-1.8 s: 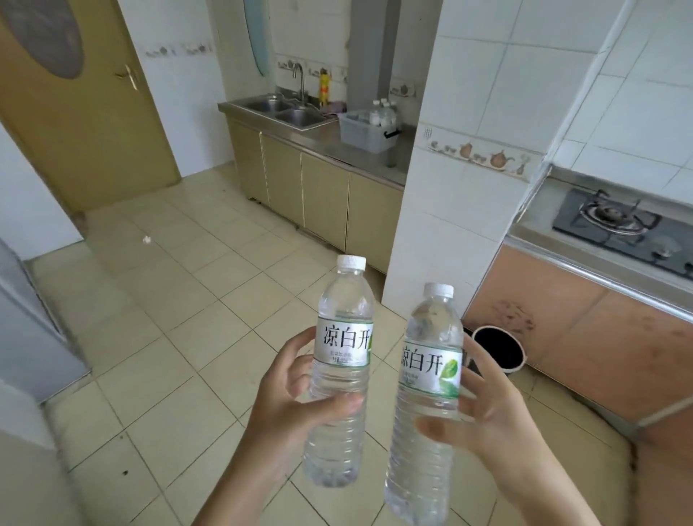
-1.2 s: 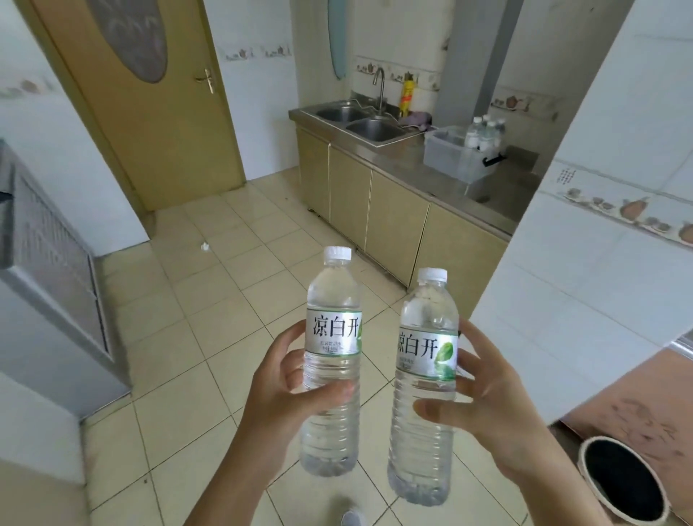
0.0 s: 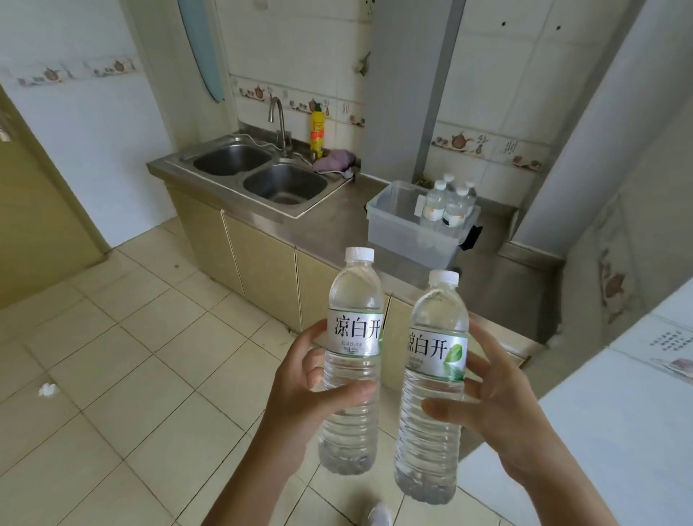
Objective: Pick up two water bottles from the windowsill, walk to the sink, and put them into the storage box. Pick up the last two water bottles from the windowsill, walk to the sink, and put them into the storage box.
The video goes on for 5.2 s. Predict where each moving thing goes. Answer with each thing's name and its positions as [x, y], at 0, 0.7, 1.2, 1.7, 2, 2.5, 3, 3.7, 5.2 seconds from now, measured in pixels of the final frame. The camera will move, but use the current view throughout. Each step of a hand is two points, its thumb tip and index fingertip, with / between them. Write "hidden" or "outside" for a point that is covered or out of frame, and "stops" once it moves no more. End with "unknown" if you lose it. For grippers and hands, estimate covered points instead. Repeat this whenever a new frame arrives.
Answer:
clear water bottle with white cap: [352, 363] [397, 187] [404, 147] [406, 167] [405, 174] [401, 182] [404, 184] [404, 184] hidden
clear water bottle with white cap: [434, 388] [435, 202] [425, 167] [424, 176] [424, 185] [419, 186] [418, 190] [418, 190] hidden
left hand: [371, 399]/[341, 326] [410, 196]/[389, 174] [409, 156]/[405, 136] [409, 175]/[410, 154] [409, 179]/[410, 164] [406, 192]/[408, 169] [413, 172]/[418, 157] [458, 187]/[474, 181] outside
right hand: [424, 420]/[446, 320] [429, 202]/[449, 169] [415, 163]/[434, 143] [411, 168]/[432, 156] [413, 181]/[430, 166] [417, 173]/[425, 163] [423, 175]/[431, 165] [474, 197]/[494, 196] unknown

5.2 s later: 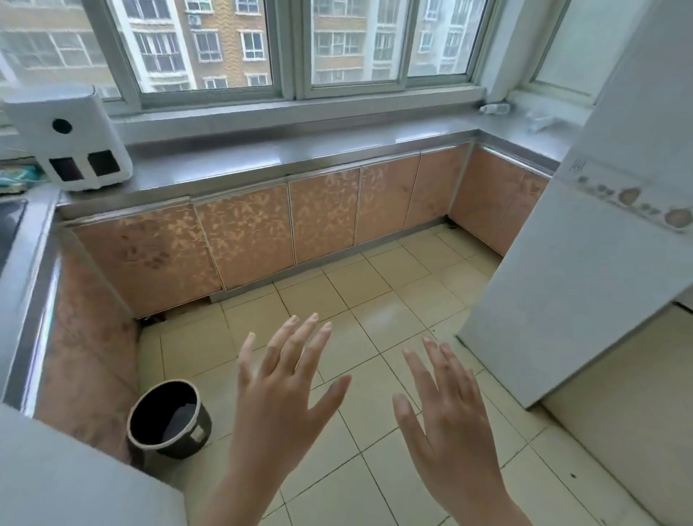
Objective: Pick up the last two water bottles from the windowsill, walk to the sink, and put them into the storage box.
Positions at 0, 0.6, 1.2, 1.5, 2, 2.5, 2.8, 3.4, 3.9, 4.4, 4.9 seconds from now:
left hand: [344, 375]/[325, 331] [413, 209]/[400, 191] [420, 154]/[413, 144] [423, 131]/[420, 124] [455, 114]/[450, 110] [478, 103]/[474, 101] [491, 97]/[488, 96] [504, 93]/[500, 92] [509, 96]/[504, 95] [503, 109]/[504, 104] [498, 114]/[509, 114]
right hand: [402, 396]/[405, 348] [444, 221]/[447, 201] [443, 156]/[447, 152] [444, 131]/[450, 130] [472, 116]/[477, 117] [494, 107]/[499, 105] [505, 96]/[512, 95] [524, 91]/[529, 94] [532, 97]/[537, 100] [536, 117]/[545, 114] [532, 117]/[543, 118]

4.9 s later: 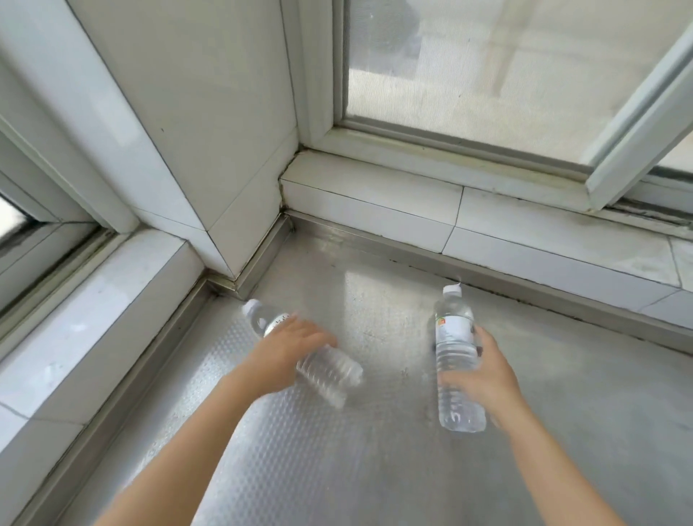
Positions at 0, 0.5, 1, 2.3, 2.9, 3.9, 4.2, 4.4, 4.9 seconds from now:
clear water bottle with white cap: [303, 350] [306, 364] [345, 372] hidden hidden hidden hidden hidden hidden
clear water bottle with white cap: [458, 360] [430, 367] [448, 382] hidden hidden hidden hidden hidden hidden
left hand: [293, 365]/[335, 345] [335, 365]/[284, 332] [367, 392]/[332, 330] unknown
right hand: [439, 383]/[464, 330] [404, 367]/[438, 340] [429, 393]/[457, 343] unknown

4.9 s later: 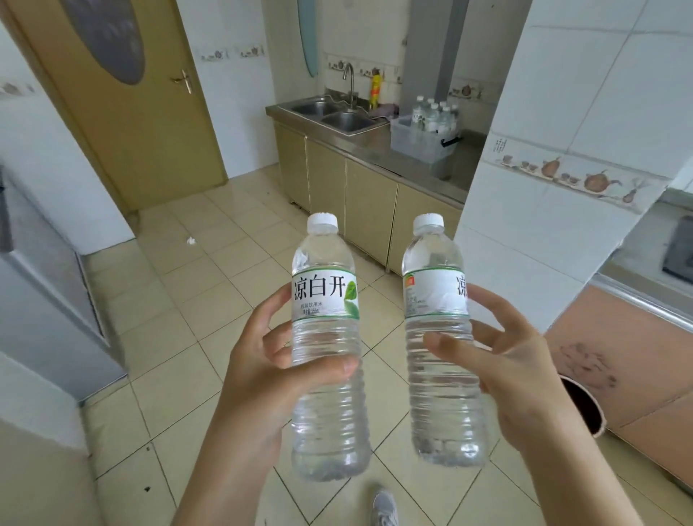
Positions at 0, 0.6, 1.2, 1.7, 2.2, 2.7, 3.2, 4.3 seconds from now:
clear water bottle with white cap: [327, 349] [361, 175] [358, 106] [378, 88] [397, 85] [407, 90] [409, 105] [411, 117]
clear water bottle with white cap: [441, 342] [416, 170] [395, 109] [405, 90] [422, 87] [417, 95] [420, 104] [419, 114]
left hand: [354, 386]/[310, 283] [374, 181]/[347, 156] [365, 107]/[353, 95] [385, 90]/[374, 80] [401, 86]/[395, 81] [410, 95]/[407, 82] [412, 111]/[410, 99] [411, 123]/[414, 111]
right hand: [432, 348]/[451, 281] [413, 168]/[421, 150] [390, 107]/[400, 98] [401, 87]/[410, 83] [419, 85]/[431, 80] [410, 97]/[427, 89] [412, 109]/[427, 99] [413, 118]/[426, 108]

